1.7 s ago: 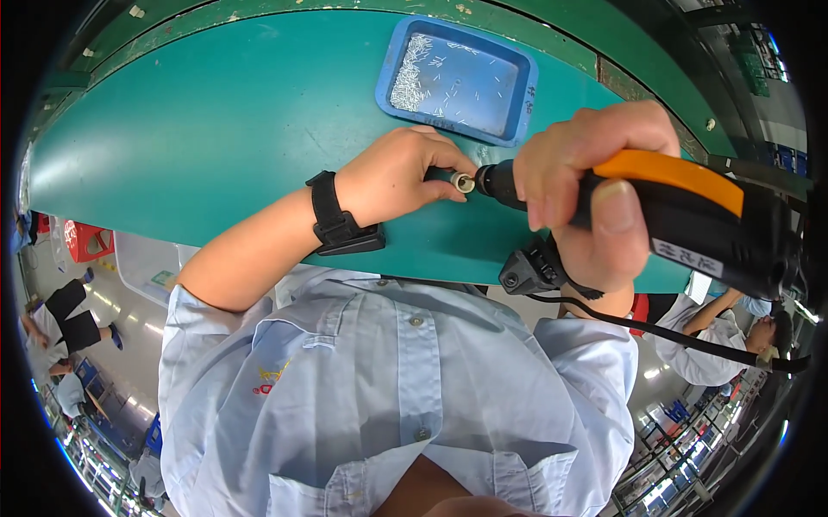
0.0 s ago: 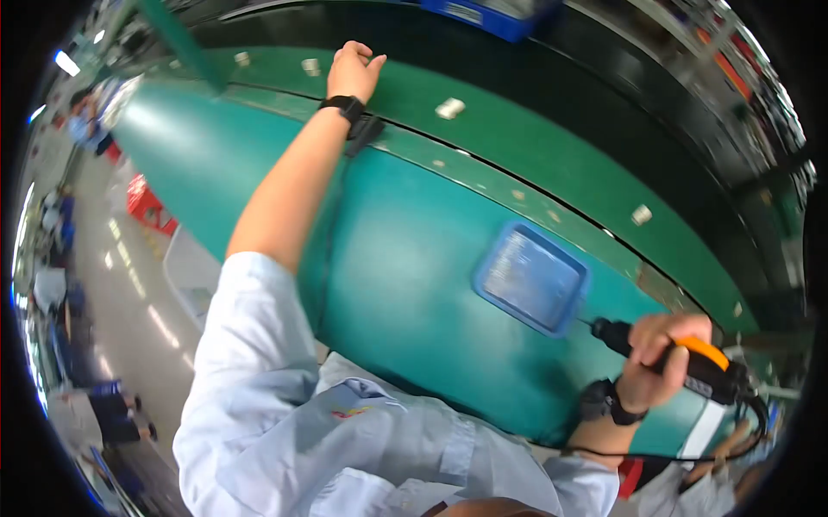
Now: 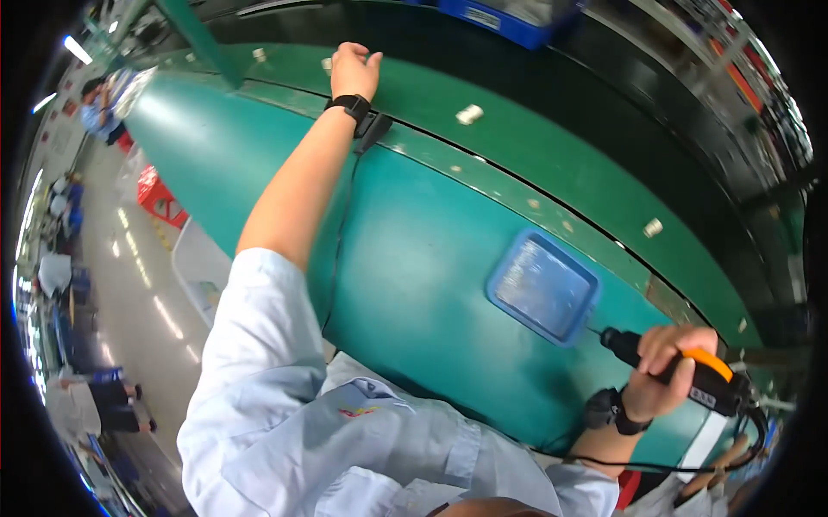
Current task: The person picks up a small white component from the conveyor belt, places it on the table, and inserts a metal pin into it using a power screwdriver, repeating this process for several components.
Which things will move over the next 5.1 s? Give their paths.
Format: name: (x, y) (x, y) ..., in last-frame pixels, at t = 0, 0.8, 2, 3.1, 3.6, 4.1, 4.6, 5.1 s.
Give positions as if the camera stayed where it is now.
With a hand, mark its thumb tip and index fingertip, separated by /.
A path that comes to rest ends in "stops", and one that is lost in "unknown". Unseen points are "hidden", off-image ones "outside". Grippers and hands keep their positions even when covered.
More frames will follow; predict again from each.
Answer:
black and orange power screwdriver: (683, 368) (680, 358) (639, 414) (621, 419) (603, 408) (590, 407) (652, 373) (655, 340)
small white cylindrical component: (327, 63) (385, 89) (510, 363) hidden (507, 360) (510, 359) (517, 351) (508, 357)
left hand: (386, 65)/(365, 50) (396, 102)/(393, 88) (523, 356)/(533, 347) (524, 367)/(541, 348) (507, 376)/(514, 359) (505, 375)/(513, 357) (512, 360)/(532, 349) (525, 355)/(539, 327)
right hand: (692, 367)/(683, 343) (691, 347)/(682, 328) (655, 433)/(649, 395) (643, 452)/(641, 410) (595, 407)/(593, 370) (555, 405)/(563, 374) (675, 370)/(667, 344) (676, 316)/(661, 309)

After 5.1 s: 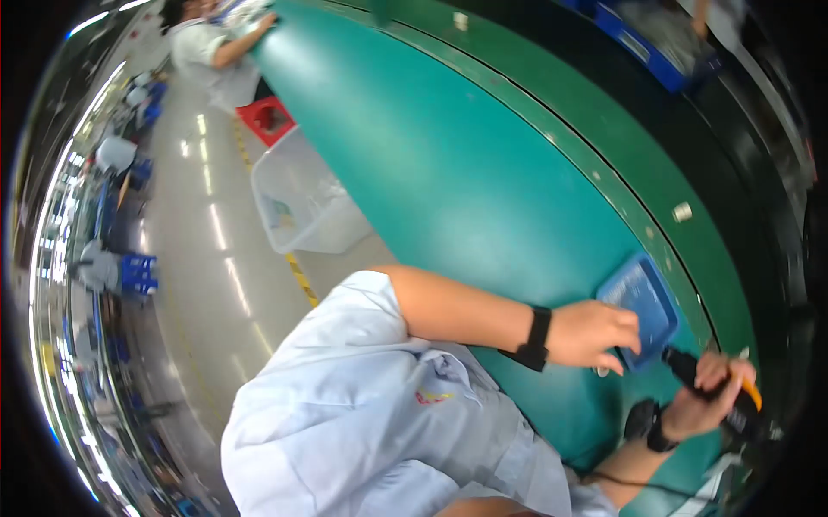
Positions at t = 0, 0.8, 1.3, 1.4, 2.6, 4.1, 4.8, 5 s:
black and orange power screwdriver: (718, 390) (690, 438) (694, 434) (693, 432) (686, 408) (728, 408) (721, 398) (724, 402)
small white cylindrical component: (602, 370) (602, 370) (602, 370) (600, 368) (587, 357) (608, 123) (616, 133) (616, 133)
small white cylindrical component: (461, 21) (461, 21) (461, 21) (461, 21) (461, 21) (461, 21) (506, 43) (557, 65)
left hand: (612, 372)/(632, 350) (613, 369)/(614, 360) (603, 360)/(609, 351) (606, 365)/(615, 351) (582, 364)/(597, 355) (603, 114)/(602, 98) (511, 49)/(508, 44) (557, 74)/(553, 65)
right hand: (739, 374)/(731, 366) (710, 444)/(709, 419) (707, 448)/(706, 411) (708, 444)/(707, 409) (682, 390)/(679, 367) (737, 394)/(736, 380) stops

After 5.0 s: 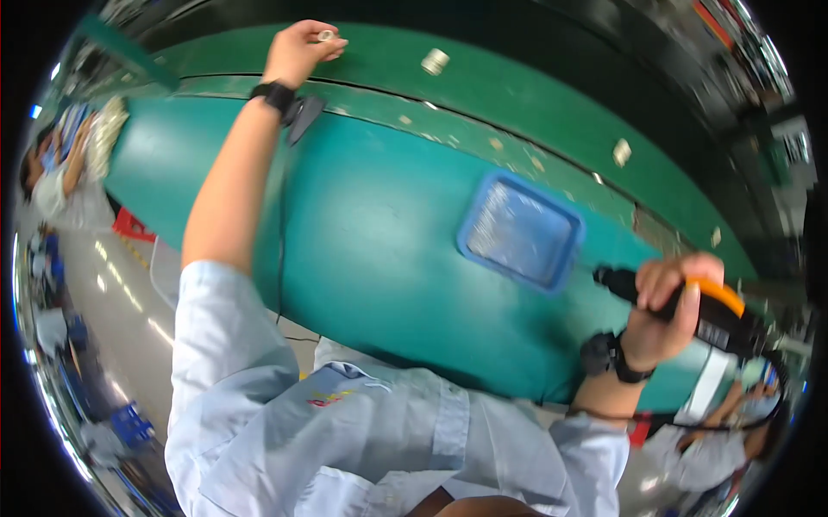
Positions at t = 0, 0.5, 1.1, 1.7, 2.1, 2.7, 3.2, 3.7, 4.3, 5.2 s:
black and orange power screwdriver: (686, 305) (667, 266) (672, 305) (680, 309) (656, 370) (645, 369) (644, 366) (643, 364) (608, 347) (603, 365)
small white cylindrical component: (326, 36) (501, 316) (499, 315) (499, 315) (499, 315) (499, 315) (499, 315) (499, 315) (500, 303) (503, 307)
left hand: (340, 42)/(335, 35) (495, 323)/(506, 312) (540, 270)/(551, 249) (537, 245)/(538, 238) (512, 308)/(518, 294) (515, 299)/(517, 293) (518, 303)/(519, 296) (513, 312)/(524, 297) (500, 322)/(509, 302) (504, 325)/(511, 305)
right hand: (696, 293)/(689, 262) (648, 231)/(635, 219) (684, 283)/(663, 259) (698, 291)/(681, 264) (702, 404)/(692, 361) (693, 412)/(685, 363) unknown

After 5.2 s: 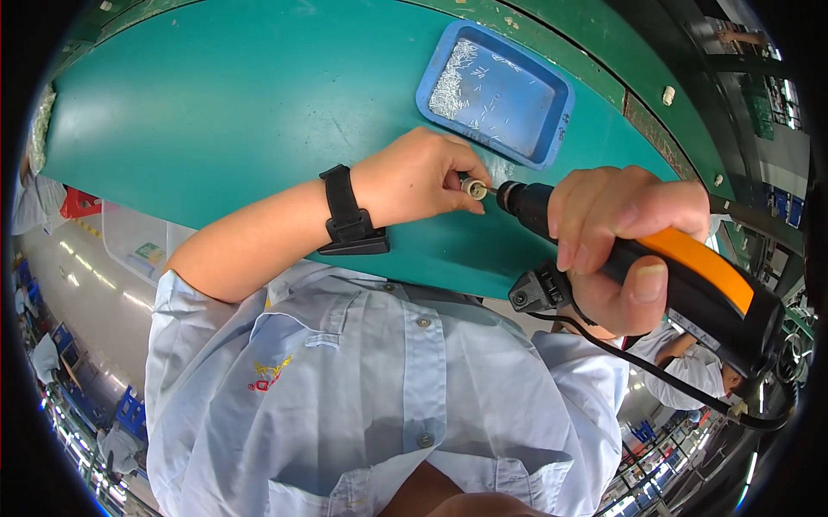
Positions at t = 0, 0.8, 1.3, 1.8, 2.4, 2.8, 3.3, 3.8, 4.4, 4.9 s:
black and orange power screwdriver: (649, 265) (665, 276) (659, 306) (643, 264) (631, 243) (671, 248) (669, 176) (670, 282) (667, 285) (676, 274)
left hand: (478, 212)/(484, 188) (475, 213)/(496, 180) (482, 231)/(486, 207) (475, 210)/(481, 184) (477, 211)/(482, 187) (476, 209)/(488, 185) (481, 174)/(495, 145) (487, 200)/(484, 185) (485, 213)/(477, 188) (481, 215)/(479, 184)
right hand: (653, 279)/(634, 208) (719, 346)/(701, 278) (699, 401)/(704, 331) (664, 305)/(643, 224) (628, 239)/(597, 186) (702, 263)/(682, 203) (706, 165)/(670, 121) (729, 361)/(720, 293) (726, 372)/(718, 299) (725, 336)/(708, 257)

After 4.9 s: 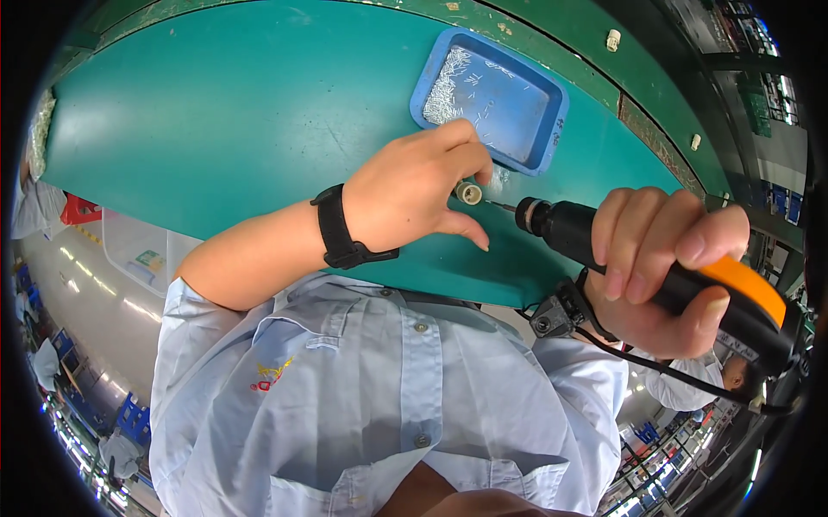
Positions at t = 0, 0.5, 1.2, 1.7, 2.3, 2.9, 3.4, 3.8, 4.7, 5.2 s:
black and orange power screwdriver: (666, 274) (649, 249) (632, 229) (701, 268) (699, 212) (693, 188) (669, 124) (695, 174) (680, 267) (662, 275)
small white cylindrical component: (470, 194) (471, 195) (470, 195) outside outside stops
small white cylindrical component: hidden hidden hidden outside outside outside (473, 218) (470, 210) stops
left hand: (478, 222)/(476, 191) (465, 210)/(484, 188) (463, 209)/(475, 188) outside outside outside (461, 226)/(477, 216) (468, 227)/(486, 195) (489, 183)/(492, 169) (471, 229)/(489, 193)
right hand: (716, 333)/(697, 256) (679, 265)/(640, 193) (600, 209)/(577, 164) (731, 296)/(713, 240) (721, 210)/(698, 179) (730, 202)/(706, 166) (661, 79)/(647, 63) (708, 148)/(694, 126) (716, 318)/(711, 246) (717, 327)/(698, 250)

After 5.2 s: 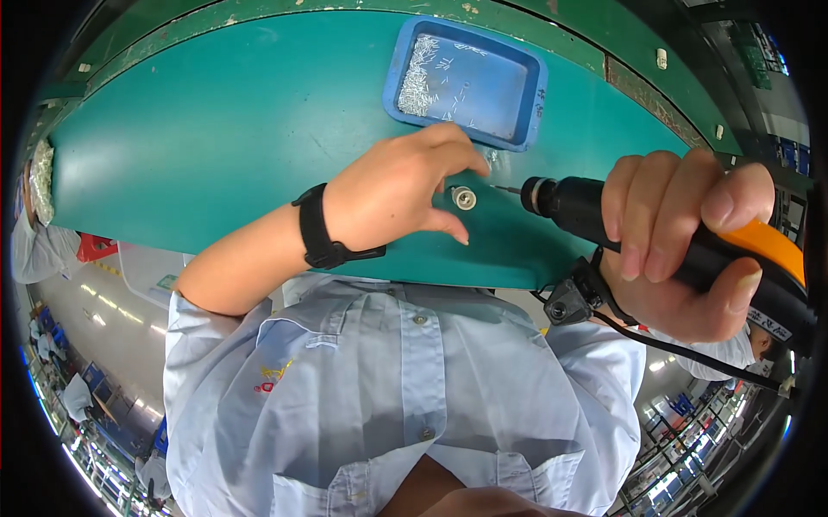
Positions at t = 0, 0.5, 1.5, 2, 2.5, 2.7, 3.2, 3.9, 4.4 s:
black and orange power screwdriver: (679, 251) (619, 247) (592, 243) (587, 261) (578, 247) (574, 241) (558, 234) (618, 78) (667, 87)
left hand: (467, 218)/(481, 177) (465, 213)/(464, 194) (469, 211)/(467, 196) (467, 213)/(466, 196) (465, 211)/(464, 195) (468, 210)/(465, 195) (464, 211)/(465, 195) (462, 219)/(473, 194) (487, 102)/(485, 81)
right hand: (751, 312)/(721, 215) (628, 282)/(602, 196) (614, 300)/(592, 214) (614, 332)/(592, 239) (600, 320)/(576, 227) (594, 321)/(570, 220) (563, 303)/(547, 211) (555, 28)/(548, 17) (690, 50)/(643, 20)

